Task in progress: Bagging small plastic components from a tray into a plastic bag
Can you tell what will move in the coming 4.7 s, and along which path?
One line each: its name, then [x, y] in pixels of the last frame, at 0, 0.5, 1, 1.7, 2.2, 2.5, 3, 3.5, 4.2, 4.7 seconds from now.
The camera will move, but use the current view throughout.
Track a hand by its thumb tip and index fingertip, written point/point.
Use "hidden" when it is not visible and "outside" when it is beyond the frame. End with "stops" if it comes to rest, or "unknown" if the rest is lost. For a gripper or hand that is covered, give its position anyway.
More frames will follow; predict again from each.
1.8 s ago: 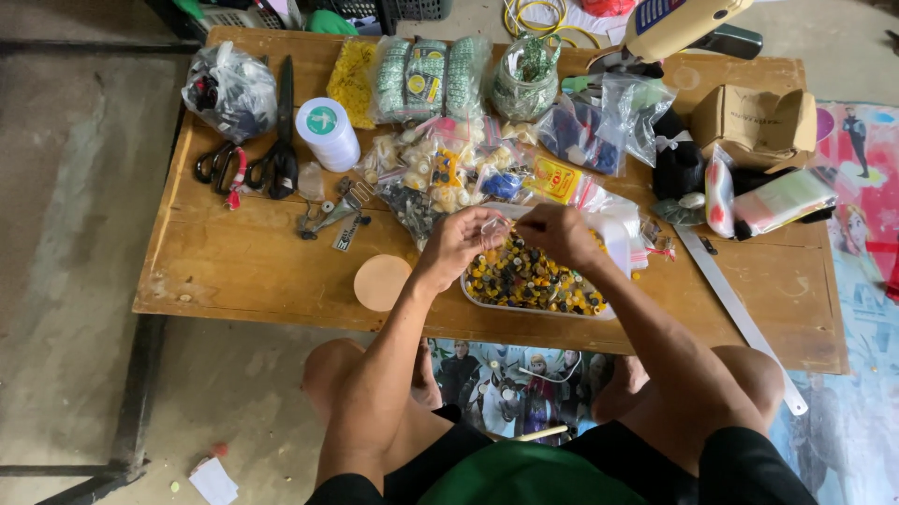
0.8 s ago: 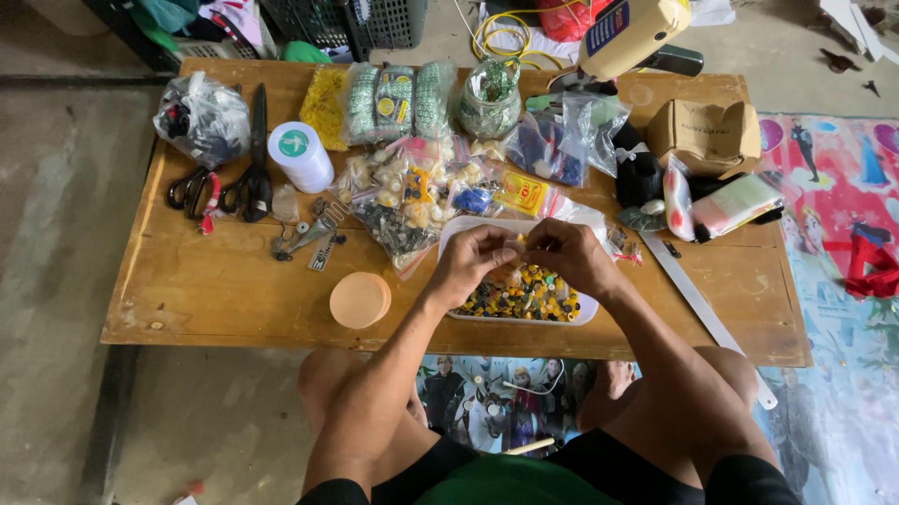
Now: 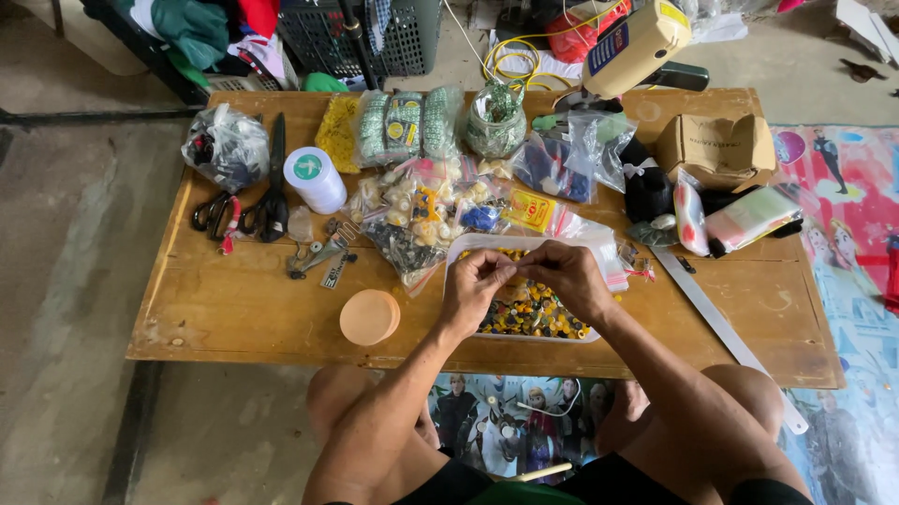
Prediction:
small clear bag with yellow parts: [511, 281] [507, 287] [485, 248] [559, 260] [610, 268] [639, 272] stops
small clear zip bag: hidden hidden hidden hidden hidden [618, 239] [608, 235] [573, 243] [508, 283] [507, 287]
left hand: [524, 269]/[523, 270] [512, 275]/[511, 280] [432, 231]/[434, 221] [450, 236]/[457, 230] [456, 236]/[463, 231] [462, 244]/[468, 237] [520, 274]/[520, 250] [532, 283]/[536, 252] [517, 268]/[513, 273] [525, 288]/[503, 285]
right hand: [515, 275]/[515, 267] [514, 278]/[516, 273] [497, 226]/[495, 227] [596, 231]/[600, 228] [617, 263]/[619, 262] [634, 232]/[635, 211] [623, 230]/[626, 218] [585, 241]/[589, 229] [539, 264]/[539, 256] [520, 284]/[519, 270]

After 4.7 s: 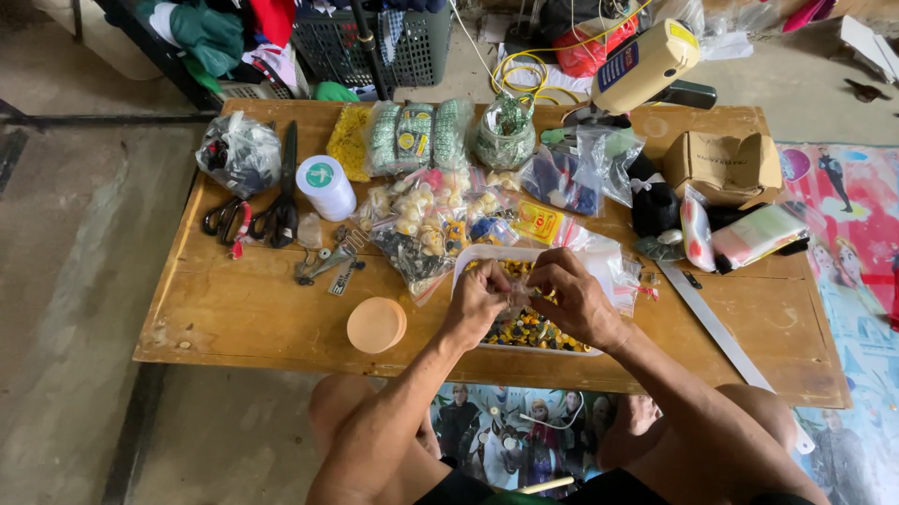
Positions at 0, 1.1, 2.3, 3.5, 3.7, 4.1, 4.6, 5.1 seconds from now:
small clear zip bag: [515, 297] [515, 309] [527, 292] [513, 291] [511, 288] [490, 266] [476, 268] [481, 272]
left hand: [534, 300]/[511, 295] [522, 290]/[524, 287] [538, 315]/[518, 252] [532, 296]/[534, 265] [528, 289]/[524, 260] [505, 272]/[500, 249] [493, 275]/[483, 251] [498, 279]/[489, 254]
right hand: [529, 295]/[528, 282] [528, 306]/[524, 299] [542, 279]/[530, 276] [523, 291]/[516, 284] [520, 287]/[517, 283] [531, 270]/[527, 265] [541, 280]/[531, 279] [533, 284]/[537, 285]

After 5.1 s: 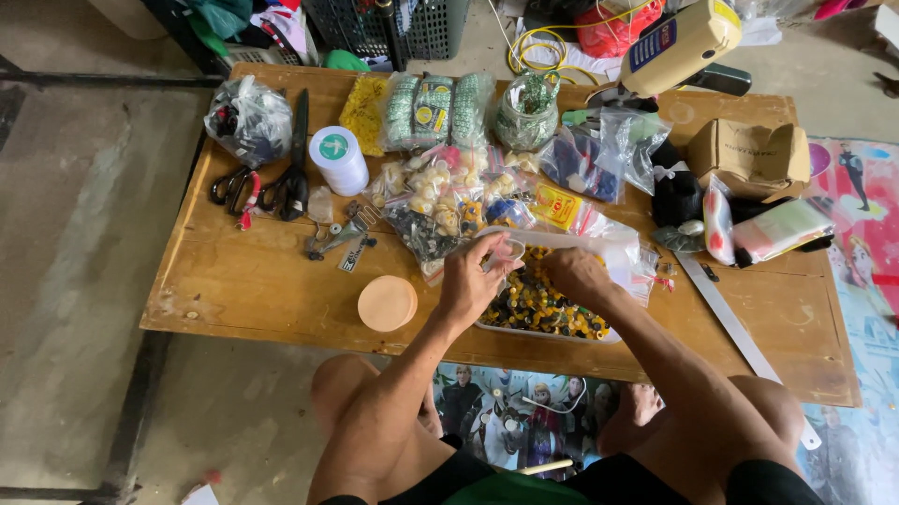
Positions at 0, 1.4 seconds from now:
right hand: [547, 270]/[551, 271] [564, 255]/[560, 247]

